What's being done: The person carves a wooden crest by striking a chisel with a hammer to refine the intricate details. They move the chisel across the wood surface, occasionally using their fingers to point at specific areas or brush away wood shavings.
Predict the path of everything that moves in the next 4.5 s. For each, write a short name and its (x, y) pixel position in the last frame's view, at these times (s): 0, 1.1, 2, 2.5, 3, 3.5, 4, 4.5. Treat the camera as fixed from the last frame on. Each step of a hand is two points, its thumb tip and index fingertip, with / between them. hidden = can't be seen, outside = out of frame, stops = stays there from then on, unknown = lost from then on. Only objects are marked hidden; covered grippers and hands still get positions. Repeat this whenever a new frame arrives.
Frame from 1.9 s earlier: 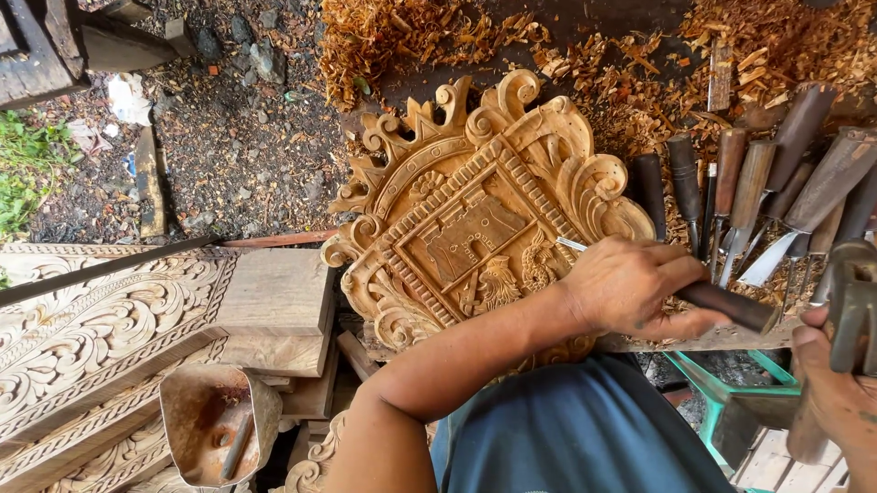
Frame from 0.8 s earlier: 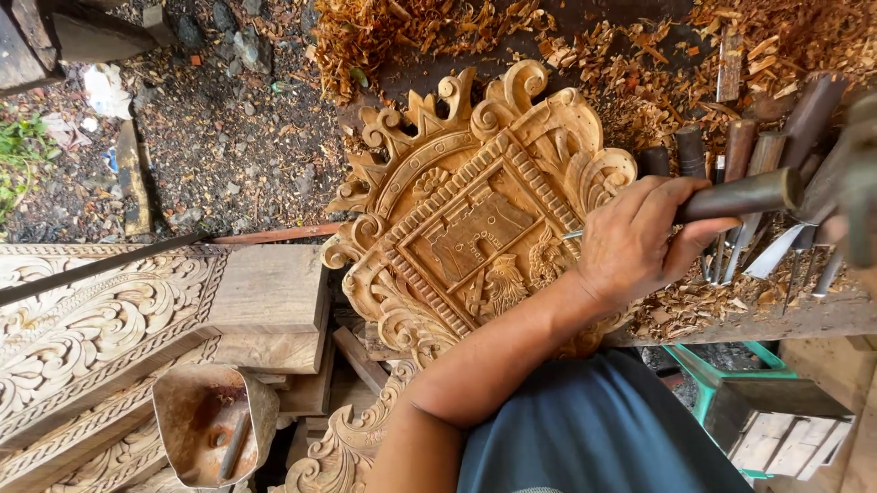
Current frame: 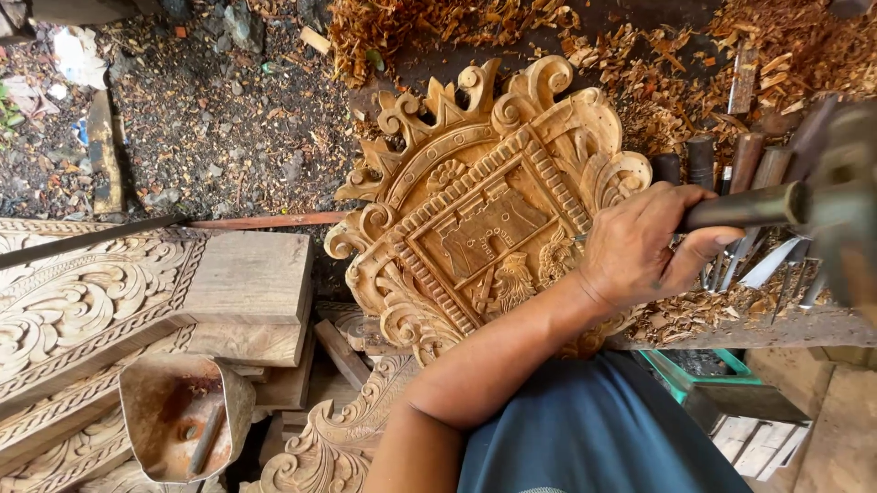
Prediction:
chisel with dark wooden handle: (702, 215) (716, 303) (730, 255) (737, 218) (719, 204) (690, 201) (696, 338) (602, 397)
claw hammer with wooden handle: (850, 212) (813, 334) (818, 316) (850, 271) (873, 206) (842, 171) (810, 274) (792, 390)
left hand: (731, 241)/(696, 203) (736, 338)/(715, 288) (756, 282)/(729, 242) (763, 244)/(731, 201) (746, 222)/(711, 180) (717, 217)/(687, 181) (710, 370)/(679, 332) (617, 421)/(597, 373)
right hand: (821, 221)/(826, 211) (780, 329)/(831, 292) (797, 301)/(810, 282) (814, 253)/(820, 226) (820, 213)/(813, 191) (818, 206)/(803, 182) (770, 309)/(801, 260) (761, 376)/(765, 372)

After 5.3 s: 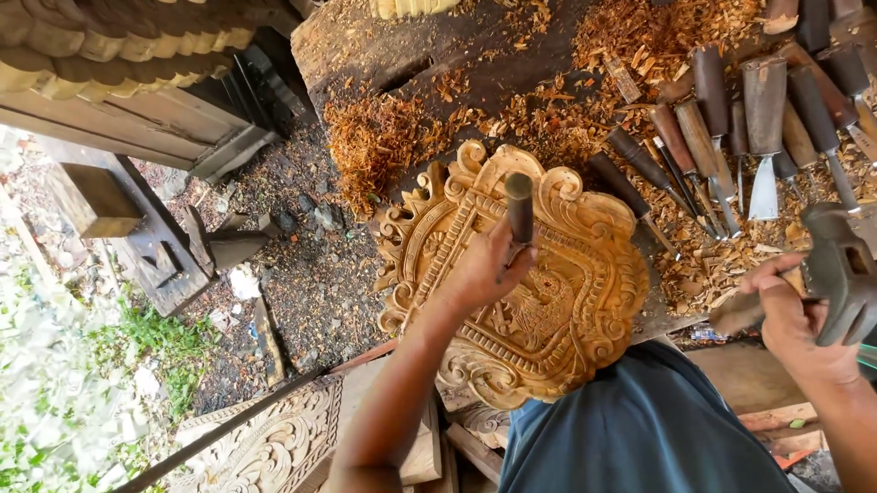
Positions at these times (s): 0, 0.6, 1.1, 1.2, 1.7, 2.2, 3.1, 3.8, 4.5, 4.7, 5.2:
chisel with dark wooden handle: (519, 222) (570, 199) (564, 227) (567, 221) (574, 215) (516, 212) (459, 354) (689, 241) (676, 225) (673, 210) (653, 185)
claw hammer with wooden handle: (815, 281) (693, 254) (610, 200) (623, 184) (633, 176) (661, 261) (706, 304) (823, 214) (798, 209) (810, 197) (781, 168)
left hand: (531, 250)/(525, 232) (549, 229)/(550, 207) (548, 248)/(559, 217) (548, 242)/(561, 216) (550, 236)/(563, 218) (510, 259)/(516, 231) (479, 371)/(464, 352) (720, 261)/(686, 226) (707, 239)/(671, 216) (701, 223)/(670, 198) (676, 192)/(646, 173)
right hand: (767, 284)/(764, 297) (692, 272)/(700, 254) (666, 234)/(621, 193) (659, 217)/(618, 170) (664, 212)/(639, 147) (678, 289)/(665, 241) (718, 332)/(687, 277) (802, 228)/(798, 192) (779, 221)/(789, 178) (782, 208)/(786, 193) (758, 185)/(758, 149)

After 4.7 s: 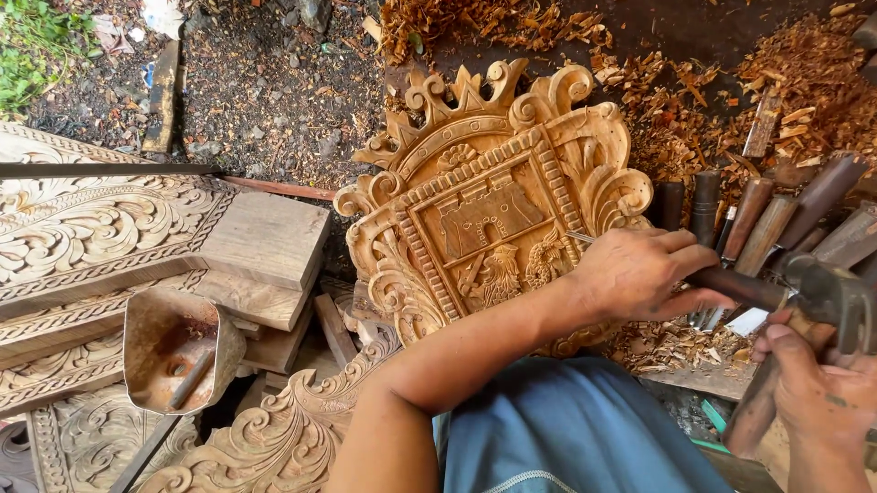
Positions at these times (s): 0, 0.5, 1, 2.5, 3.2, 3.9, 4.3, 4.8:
chisel with dark wooden handle: (703, 277) (706, 240) (691, 220) (686, 311) (698, 286) (712, 240) (691, 210) (679, 241)
claw hammer with wooden handle: (806, 336) (818, 299) (850, 219) (795, 342) (804, 344) (830, 299) (827, 230) (812, 249)
left hand: (723, 307)/(707, 262) (724, 263)/(709, 224) (715, 243)/(692, 198) (694, 343)/(689, 298) (714, 316)/(698, 276) (729, 264)/(715, 220) (713, 234)/(691, 191) (703, 269)/(689, 222)
right hand: (775, 328)/(789, 318) (783, 300)/(814, 269) (802, 257)/(835, 225) (762, 346)/(821, 314) (779, 335)/(786, 331) (800, 298)/(815, 282) (807, 262)/(814, 253) (822, 242)/(810, 242)

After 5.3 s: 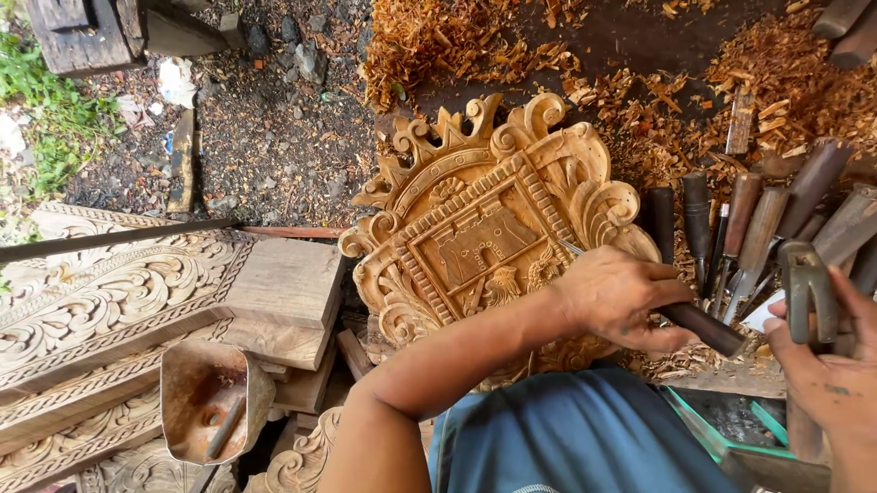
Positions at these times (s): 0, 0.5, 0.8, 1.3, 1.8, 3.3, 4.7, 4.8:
chisel with dark wooden handle: (676, 311) (683, 285) (696, 254) (692, 207) (653, 226) (682, 289) (678, 194) (685, 232)
claw hammer with wooden handle: (809, 322) (811, 336) (810, 308) (851, 231) (853, 210) (808, 342) (789, 180) (811, 200)
left hand: (689, 344)/(682, 299) (702, 316)/(688, 275) (714, 279)/(700, 236) (710, 230)/(688, 187) (678, 244)/(658, 204) (702, 321)/(685, 277) (693, 218)/(672, 180) (701, 257)/(683, 213)
right hand: (775, 320)/(825, 282) (780, 327)/(790, 320) (772, 310)/(803, 276) (799, 247)/(843, 203) (858, 239)/(815, 232) (778, 333)/(781, 331) (781, 211)/(823, 167) (780, 217)/(824, 171)

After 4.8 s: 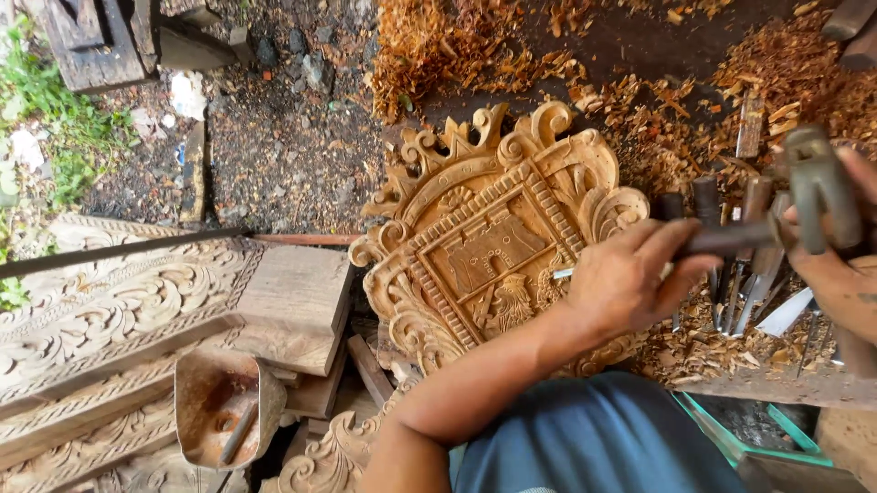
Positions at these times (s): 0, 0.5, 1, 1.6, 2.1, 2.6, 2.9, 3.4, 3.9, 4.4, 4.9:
chisel with dark wooden handle: (693, 242) (686, 301) (705, 255) (703, 202) (675, 215) (670, 285) (665, 290) (638, 314) (678, 323) (692, 288) (709, 251)
claw hammer with wooden handle: (825, 205) (814, 312) (812, 320) (843, 219) (847, 210) (873, 322) (868, 323) (778, 369) (808, 366) (801, 361) (809, 318)
left hand: (710, 267)/(692, 222) (700, 329)/(697, 285) (721, 281)/(708, 235) (721, 223)/(701, 180) (698, 236)/(674, 199) (683, 312)/(683, 266) (678, 320)/(674, 269) (653, 345)/(656, 295) (687, 355)/(683, 307) (709, 323)/(696, 277) (727, 276)/(700, 242)
right hand: (793, 222)/(839, 177) (784, 306)/(831, 272) (785, 317)/(813, 299) (813, 230)/(837, 203) (833, 243)/(838, 245) (834, 319)/(819, 322) (826, 337)/(805, 342) (791, 370)/(770, 372) (837, 376)/(797, 396) (772, 367)/(864, 328) (787, 308)/(822, 273)

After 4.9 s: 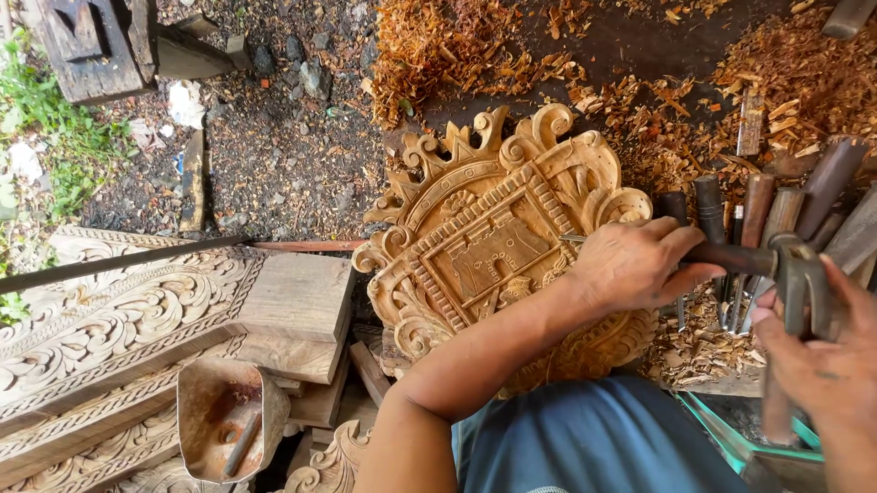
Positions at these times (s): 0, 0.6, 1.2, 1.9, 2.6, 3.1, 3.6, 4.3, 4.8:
chisel with dark wooden handle: (697, 252) (687, 203) (616, 280) (645, 317) (682, 254) (685, 187) (646, 198) (597, 278) (633, 298)
claw hammer with wooden handle: (795, 315) (840, 219) (740, 347) (783, 384) (774, 325) (814, 236) (797, 216) (726, 365) (759, 368)
left hand: (715, 276)/(688, 243) (707, 225)/(681, 184) (626, 304)/(621, 259) (644, 351)/(648, 307) (697, 278)/(672, 241) (698, 211)/(670, 179) (664, 214)/(638, 179) (601, 297)/(602, 257) (634, 327)/(638, 284)
right hand: (774, 305)/(806, 270) (796, 227)/(811, 211) (742, 398)/(756, 356) (743, 393)/(830, 375) (753, 325)/(815, 285) (798, 245)/(823, 220) (798, 234)/(790, 247) (785, 390)/(747, 386) (730, 387)/(766, 359)

